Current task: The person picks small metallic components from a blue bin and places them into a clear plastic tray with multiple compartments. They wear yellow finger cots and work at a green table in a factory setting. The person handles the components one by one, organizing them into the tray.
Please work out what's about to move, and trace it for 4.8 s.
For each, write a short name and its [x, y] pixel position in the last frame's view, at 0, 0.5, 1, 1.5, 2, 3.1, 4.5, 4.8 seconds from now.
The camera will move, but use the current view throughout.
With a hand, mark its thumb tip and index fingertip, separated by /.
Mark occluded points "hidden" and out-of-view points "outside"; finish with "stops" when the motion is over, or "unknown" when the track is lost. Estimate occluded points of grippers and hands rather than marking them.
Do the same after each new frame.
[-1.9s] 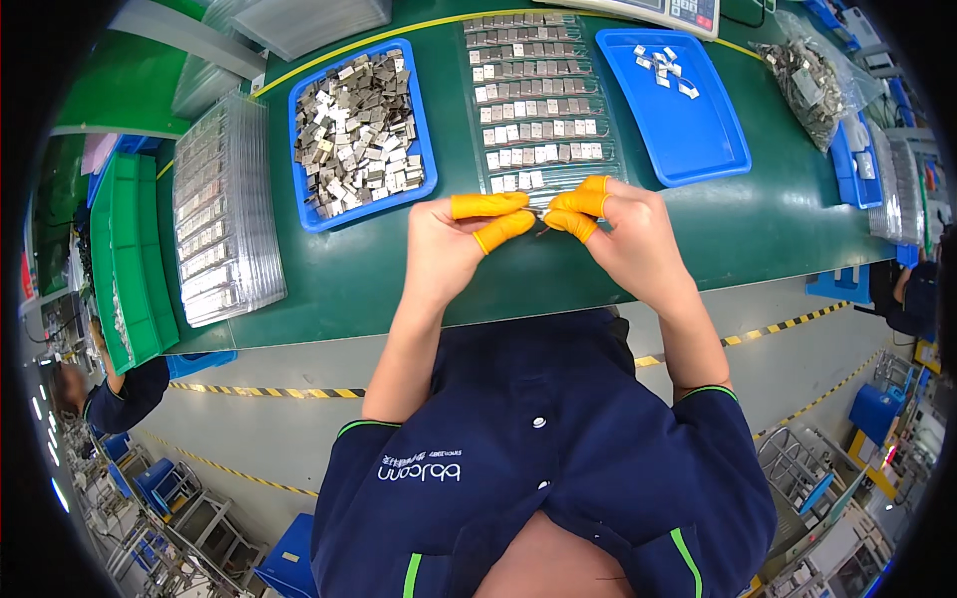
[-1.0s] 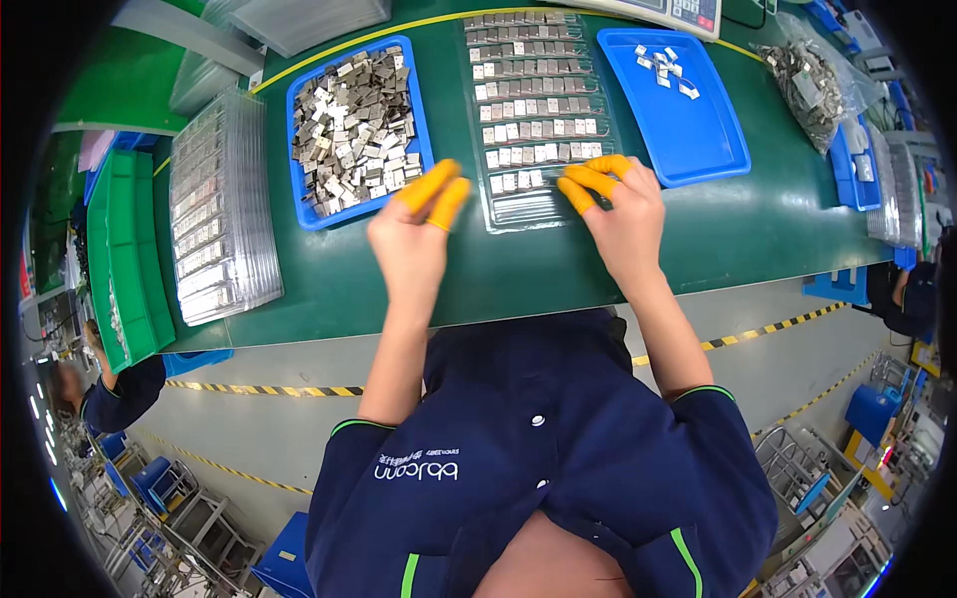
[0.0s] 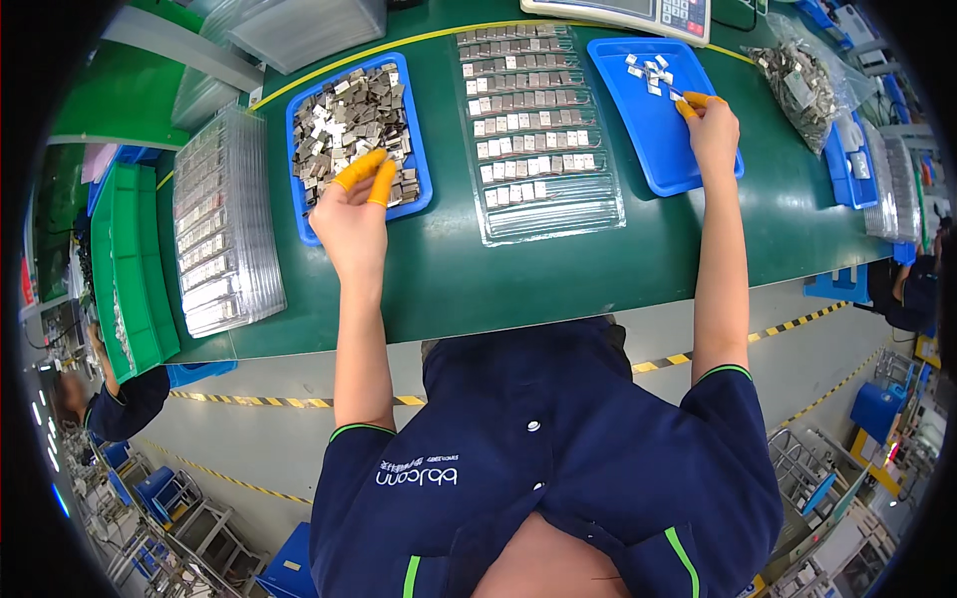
small metal shell: [392, 152] [487, 186] [502, 190] [524, 248] [547, 207] [552, 188] stops
small white insert with wire: [677, 97] [551, 166] [520, 193] [537, 248] hidden hidden hidden hidden
small metal shell: hidden hidden hidden hidden hidden [398, 164] [514, 219] [511, 227]
small white insert with wire: [653, 90] [653, 90] [653, 90] [653, 90] [653, 90] [645, 101] [556, 202] [633, 225]
left hand: [386, 169]/[376, 157] [472, 194]/[467, 172] [489, 205]/[488, 186] [510, 249]/[512, 231] [500, 213]/[496, 194] [399, 174]/[395, 158] [504, 228]/[500, 212] [503, 238]/[503, 222]
right hand: [683, 104]/[691, 98] [565, 182]/[553, 155] [535, 204]/[536, 178] [537, 255]/[533, 229] [556, 216]/[559, 205] [645, 107]/[653, 97] [533, 232]/[530, 208] [537, 244]/[534, 224]

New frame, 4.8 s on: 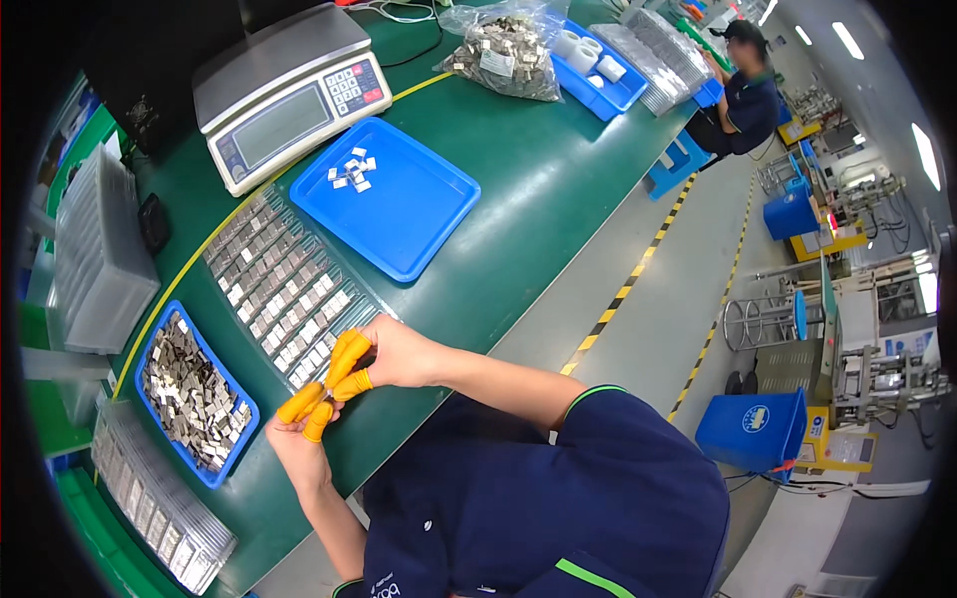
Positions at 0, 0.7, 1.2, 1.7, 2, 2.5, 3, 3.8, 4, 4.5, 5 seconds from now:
small metal shell: [325, 392] [346, 410] [340, 338] stops
small metal shell: hidden hidden hidden hidden [233, 399] [250, 388] [290, 377] [328, 367] [323, 371] [327, 371] [346, 384]
small white insert with wire: hidden hidden hidden [363, 185] [363, 185] [367, 182] [374, 220] [325, 364] [327, 366] [325, 371] [342, 385]
left hand: [325, 404]/[318, 390] [345, 415]/[335, 400] [243, 422]/[229, 416] [233, 410]/[216, 414] [233, 410]/[217, 411] [248, 405]/[234, 394] [284, 396]/[272, 379] [321, 385]/[309, 368] [317, 388]/[305, 371] [320, 391]/[309, 374] [337, 403]/[327, 383]
right hand: [343, 397]/[332, 383] [359, 414]/[348, 401] [359, 333]/[350, 324] [388, 201]/[384, 186] [372, 203]/[370, 164] [374, 191]/[376, 168] [389, 210]/[382, 186] [341, 357]/[333, 345] [341, 361]/[337, 351] [340, 366]/[336, 355] [353, 391]/[345, 375]

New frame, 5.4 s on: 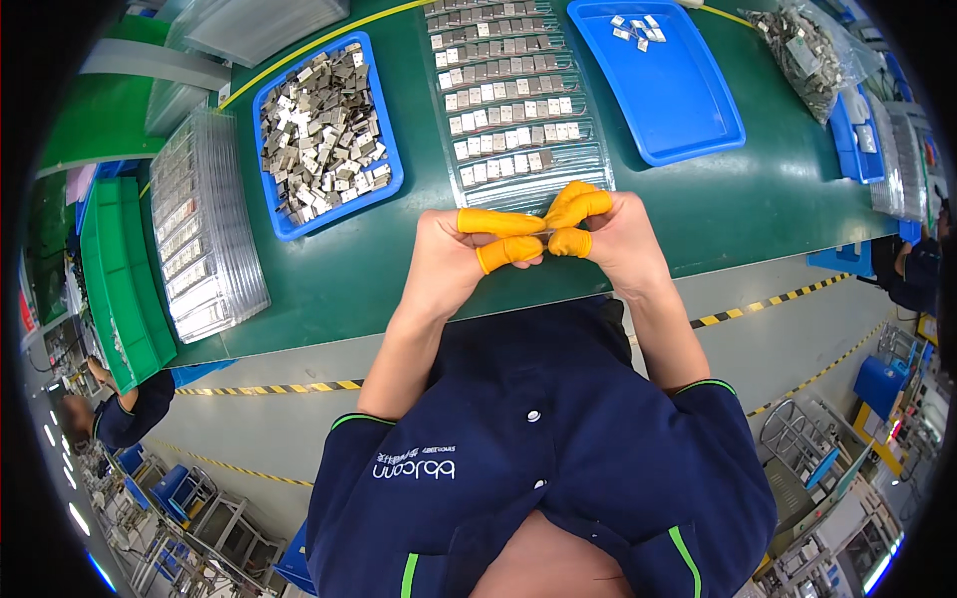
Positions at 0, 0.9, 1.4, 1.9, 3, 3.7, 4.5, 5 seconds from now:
small metal shell: [544, 233] [556, 167] [560, 162] stops
small metal shell: hidden hidden hidden [375, 142] [407, 140] [508, 161] [523, 202] [552, 203]
small white insert with wire: hidden hidden hidden [640, 42] [665, 60] [531, 155] [541, 202] hidden
left hand: [532, 245]/[532, 223] [551, 227]/[540, 168] [517, 213]/[504, 160] [358, 160]/[336, 150] [400, 150]/[378, 128] [496, 179]/[490, 153] [512, 214]/[515, 188] [552, 222]/[546, 187]
right hand: [545, 244]/[548, 228] [577, 175]/[576, 159] [631, 84]/[640, 61] [650, 59]/[653, 47] [667, 71]/[671, 57] [546, 166]/[542, 139] [553, 214]/[545, 191] [573, 215]/[572, 199]

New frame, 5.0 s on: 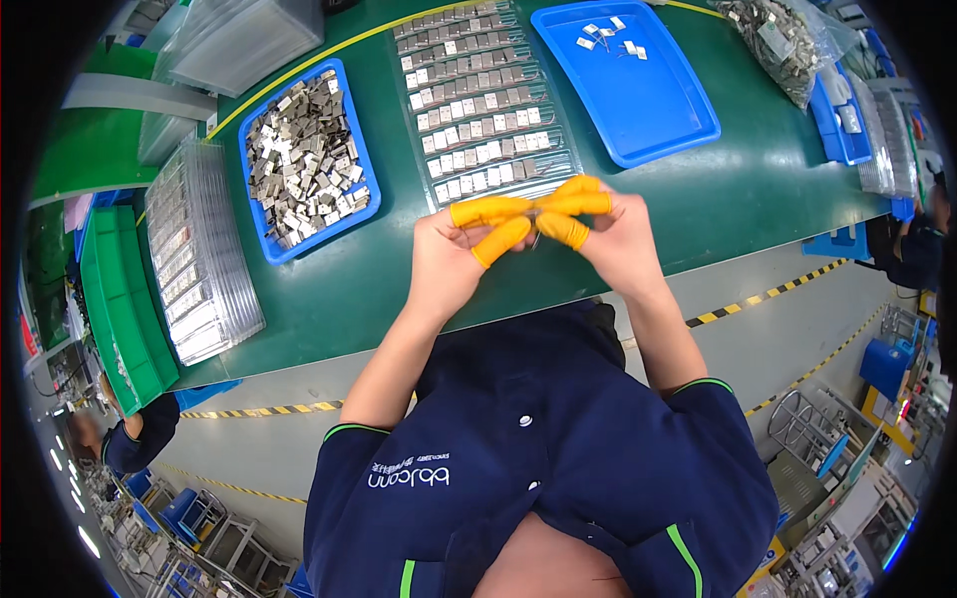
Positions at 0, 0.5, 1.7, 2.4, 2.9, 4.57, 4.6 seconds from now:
small metal shell: [532, 212] [544, 175] [555, 164] hidden hidden hidden hidden
small metal shell: hidden hidden [349, 150] [360, 165] [463, 197] [506, 168] [502, 172]
small white insert with wire: [641, 54] [641, 54] [634, 55] [623, 97] [540, 218] [515, 184] [512, 186]
left hand: [524, 232]/[518, 198] [542, 235]/[528, 181] [343, 167]/[327, 160] [350, 179]/[345, 159] [468, 213]/[464, 186] [490, 187]/[486, 163] [491, 191]/[485, 169]
right hand: [546, 223]/[544, 207] [565, 181]/[559, 166] [642, 66]/[652, 58] [588, 114]/[593, 97] [505, 218]/[503, 200] [530, 191]/[523, 164] [527, 194]/[520, 166]

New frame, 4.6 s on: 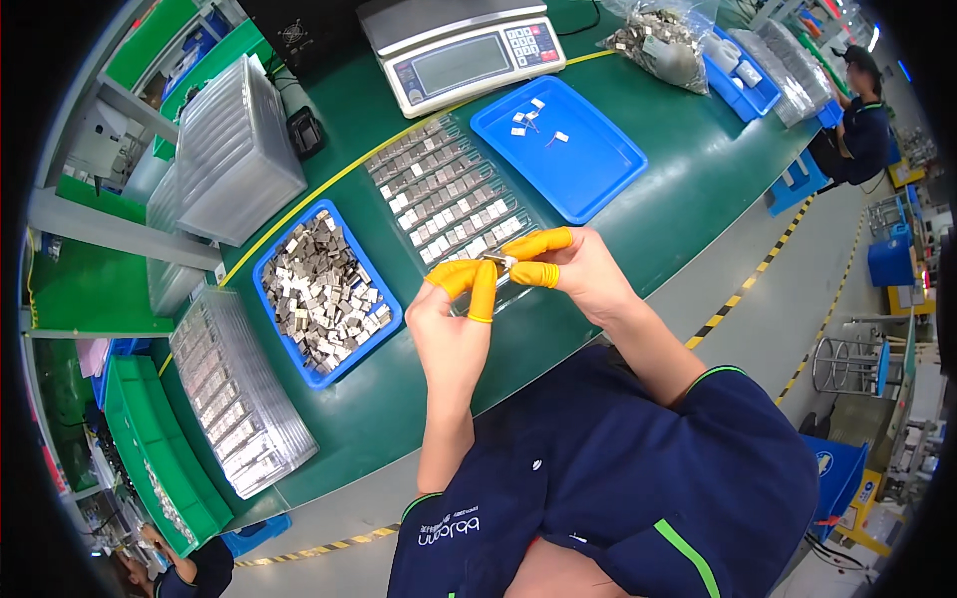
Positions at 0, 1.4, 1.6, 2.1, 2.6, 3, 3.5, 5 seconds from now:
small metal shell: [493, 259] [534, 243] [529, 244] hidden hidden hidden hidden hidden
left hand: [489, 276]/[479, 261] [529, 284]/[512, 253] [544, 296]/[517, 256] [559, 288]/[529, 242] [551, 286]/[528, 246] [552, 285]/[529, 245] [541, 290]/[512, 248] [531, 305]/[498, 267]
right hand: [518, 269]/[505, 250] [555, 243]/[549, 233] [550, 247]/[541, 237] [569, 240]/[565, 225] [562, 255]/[555, 239] [558, 255]/[552, 237] [554, 255]/[548, 236] [532, 277]/[521, 256]

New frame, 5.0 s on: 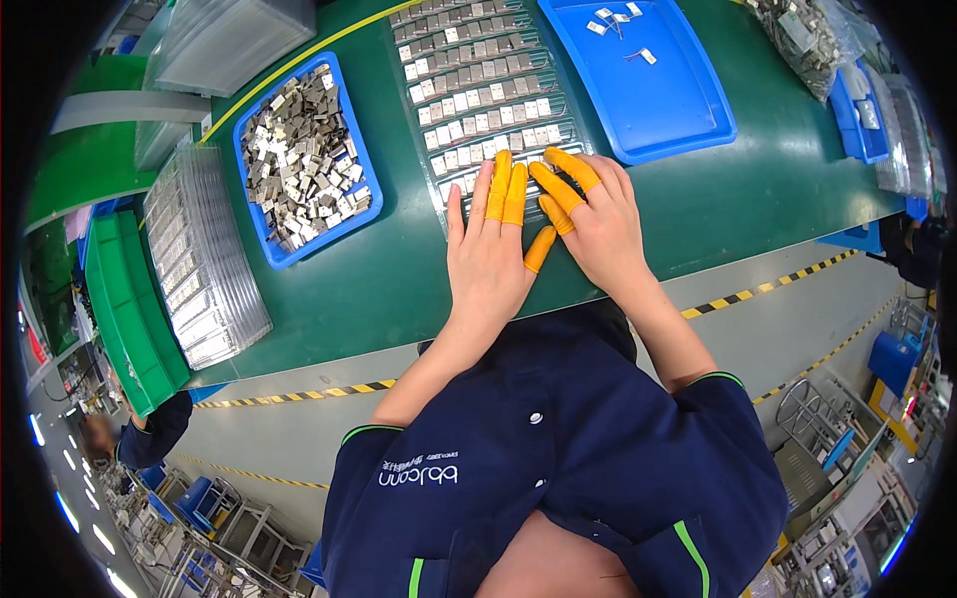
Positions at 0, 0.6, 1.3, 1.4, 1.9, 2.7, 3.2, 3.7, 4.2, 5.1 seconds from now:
small metal shell: hidden hidden hidden hidden hidden [340, 182] [334, 169] [472, 204] [490, 211] [462, 226]
small white insert with wire: [648, 55] [648, 55] [648, 55] [648, 55] [648, 55] [663, 74] [640, 124] [491, 205] [497, 219] hidden
left hand: [542, 232]/[518, 176] [457, 227]/[441, 187] [542, 234]/[531, 184] [542, 235]/[531, 184] [429, 233]/[409, 198] [338, 198]/[317, 189] [333, 187]/[332, 173] [462, 215]/[454, 187] [479, 232]/[473, 206] [340, 203]/[326, 190]
right hand: [554, 201]/[550, 172] [649, 156]/[633, 129] [579, 207]/[553, 173] [577, 207]/[551, 172] [659, 127]/[659, 99] [668, 82]/[668, 67] [647, 139]/[644, 115] [507, 213]/[505, 181] [511, 228]/[507, 199] [484, 229]/[480, 221]

